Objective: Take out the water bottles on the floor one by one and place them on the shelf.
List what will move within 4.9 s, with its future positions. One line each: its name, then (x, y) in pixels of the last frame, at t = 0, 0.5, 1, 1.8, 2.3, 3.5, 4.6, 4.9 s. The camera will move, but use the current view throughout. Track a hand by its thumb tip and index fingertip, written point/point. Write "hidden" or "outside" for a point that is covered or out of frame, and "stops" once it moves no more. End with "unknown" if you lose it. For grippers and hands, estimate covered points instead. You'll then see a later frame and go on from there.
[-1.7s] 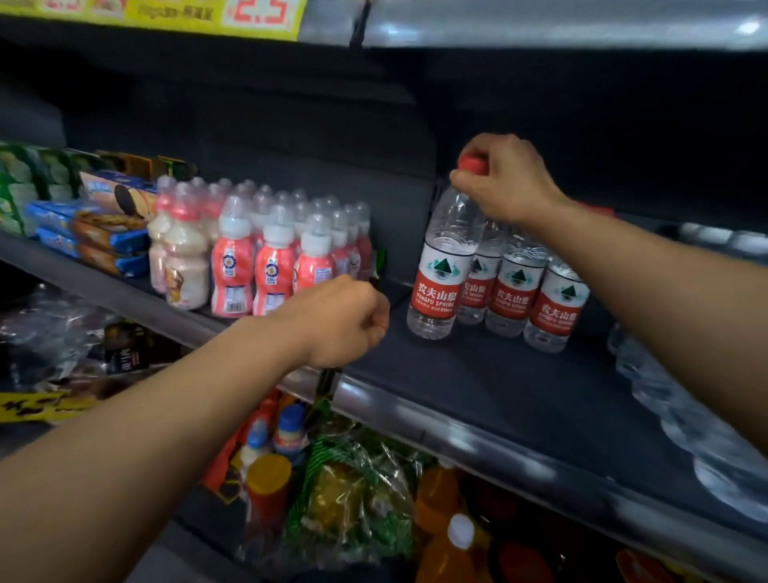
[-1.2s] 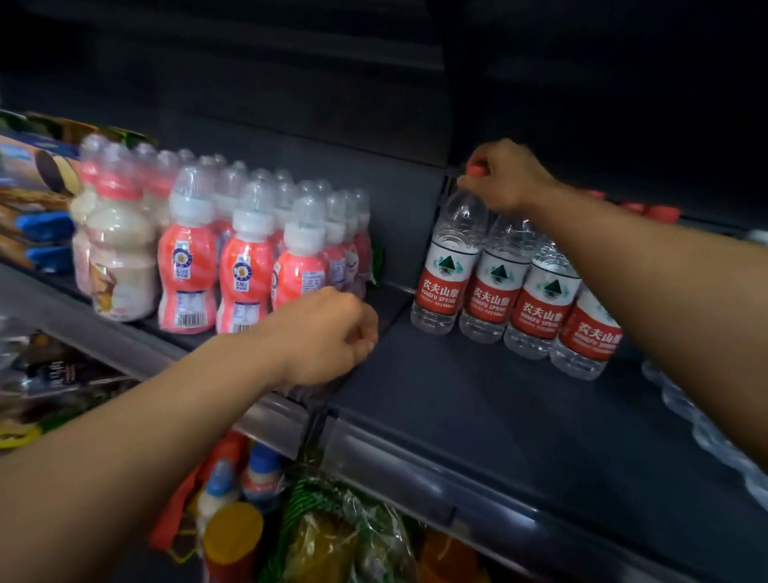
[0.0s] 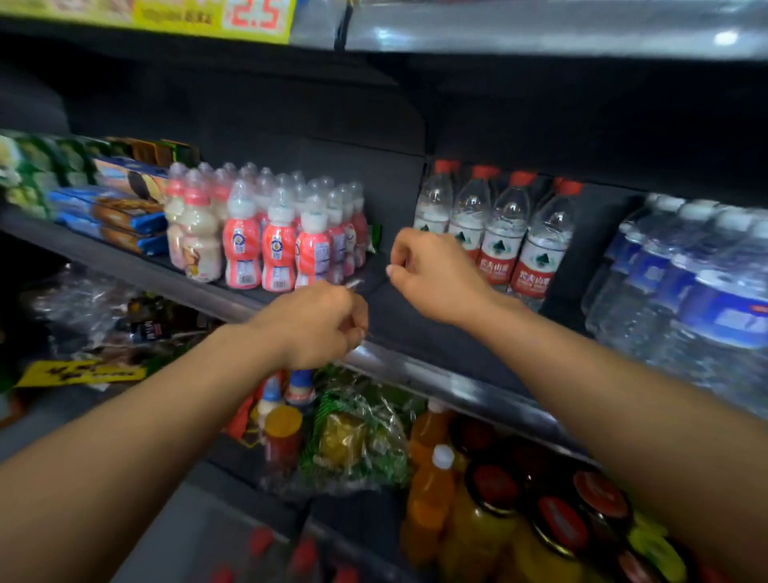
red-capped water bottle: hidden outside outside outside outside (547, 261) (553, 260) (561, 300)
left hand: (360, 329)/(363, 332) outside outside outside outside (450, 302)/(455, 305) (445, 320)/(446, 323) (413, 401)/(416, 401)
right hand: (393, 265)/(396, 266) outside outside outside outside (555, 175)/(562, 185) (554, 202)/(572, 177) (453, 351)/(452, 330)

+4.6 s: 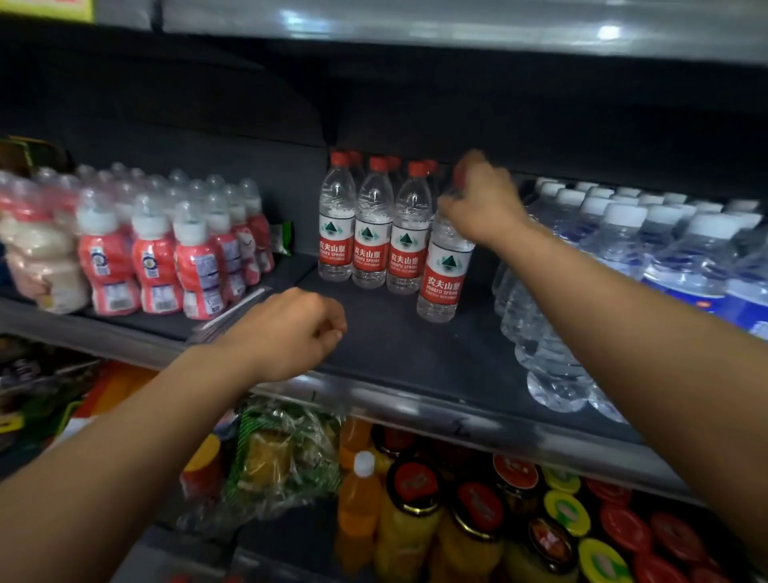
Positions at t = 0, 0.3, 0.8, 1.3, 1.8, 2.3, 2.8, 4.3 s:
red-capped water bottle: outside outside outside outside outside outside (356, 580) (403, 246)
left hand: (340, 331)/(343, 334) (304, 428)/(311, 425) outside outside outside outside (273, 512)/(261, 531) (314, 319)/(320, 319)
right hand: (443, 196)/(459, 170) (341, 369)/(340, 346) outside outside outside outside (343, 444)/(383, 437) (394, 183)/(413, 177)

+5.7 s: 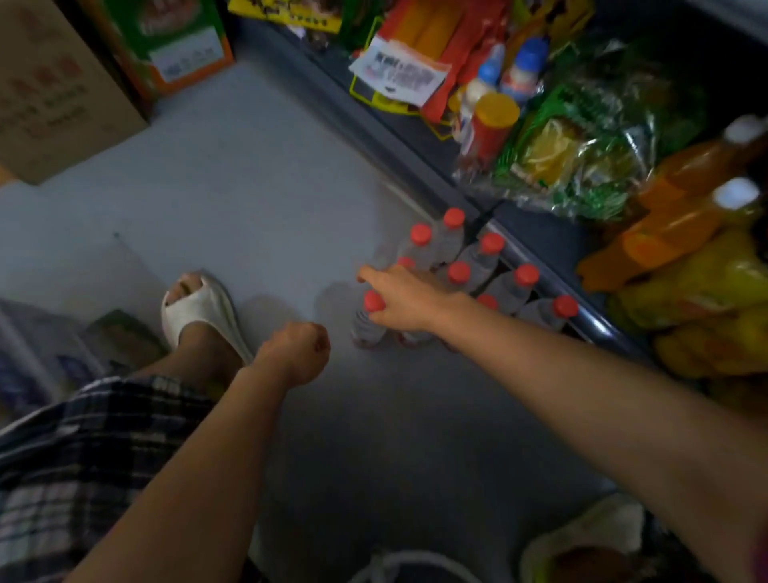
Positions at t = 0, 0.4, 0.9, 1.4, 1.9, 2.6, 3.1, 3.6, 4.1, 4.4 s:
red-capped water bottle: (370, 321) (366, 321) (409, 294) (741, 125) hidden outside outside outside outside outside
left hand: (324, 347)/(326, 347) (329, 360)/(333, 360) (342, 309)/(347, 308) (550, 146)/(544, 156) outside outside outside outside outside (564, 160)/(565, 167)
right hand: (375, 305)/(363, 277) (368, 309)/(368, 292) (403, 263)/(432, 248) outside unknown

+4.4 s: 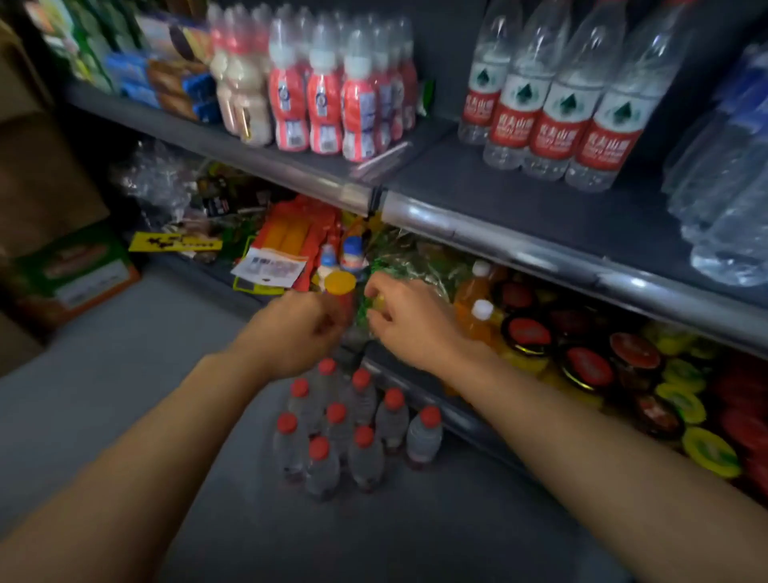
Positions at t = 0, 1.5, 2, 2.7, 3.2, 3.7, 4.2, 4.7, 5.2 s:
red-capped water bottle: (366, 459) (378, 473) (435, 371) (485, 50) (470, 72) (480, 76) (491, 64) stops
left hand: (334, 327)/(342, 329) (337, 525)/(337, 521) (361, 361)/(357, 369) (415, 139)/(413, 149) (408, 150)/(411, 155) (410, 150)/(416, 156) (384, 176)/(388, 179) (363, 402)/(366, 402) (397, 498)/(396, 494)
right hand: (371, 307)/(369, 294) (371, 443)/(382, 429) (432, 284)/(458, 273) outside outside outside (428, 71)/(430, 61) (399, 382)/(395, 368) (442, 459)/(443, 440)

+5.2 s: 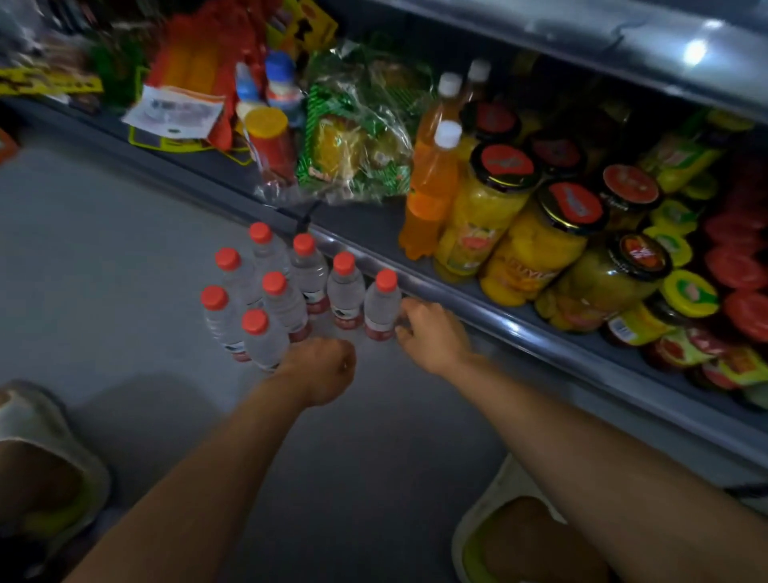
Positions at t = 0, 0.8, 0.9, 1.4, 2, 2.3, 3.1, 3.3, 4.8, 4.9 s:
red-capped water bottle: (382, 305) (394, 317) (402, 315) (463, 219) outside outside outside outside hidden hidden
left hand: (350, 366)/(350, 362) (338, 349)/(337, 350) (336, 342)/(337, 342) (346, 240)/(350, 238) outside outside outside outside (243, 420)/(250, 418) (247, 432)/(254, 431)
right hand: (399, 324)/(401, 305) (399, 298)/(394, 287) (408, 294)/(400, 282) (480, 112)/(502, 93) unknown

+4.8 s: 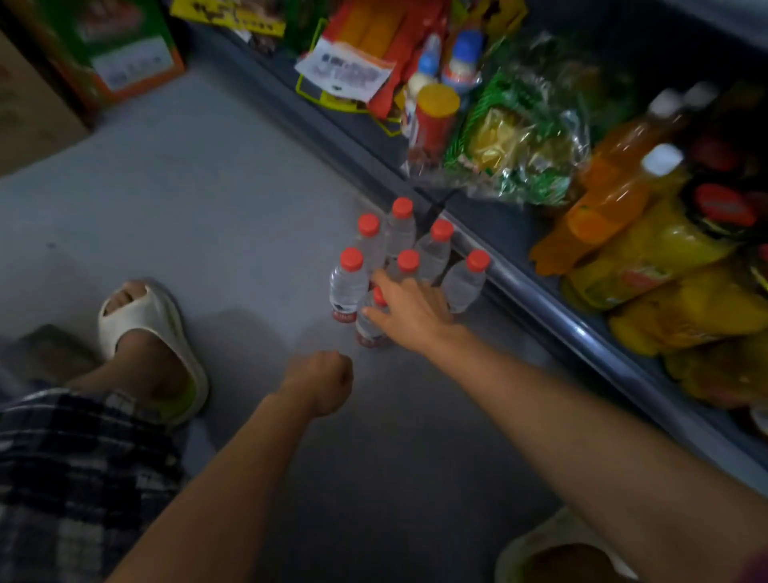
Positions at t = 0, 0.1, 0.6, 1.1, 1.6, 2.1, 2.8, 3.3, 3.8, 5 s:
red-capped water bottle: (373, 319) (373, 319) (397, 333) (536, 285) outside hidden outside outside outside hidden
left hand: (345, 377)/(347, 377) (343, 389)/(347, 390) (350, 370)/(352, 368) (421, 289)/(420, 290) (700, 33)/(663, 62) outside outside outside (517, 202)/(517, 205) (410, 374)/(407, 373)
right hand: (366, 305)/(371, 270) (364, 302)/(375, 272) (398, 314)/(414, 304) (561, 193)/(607, 195) unknown

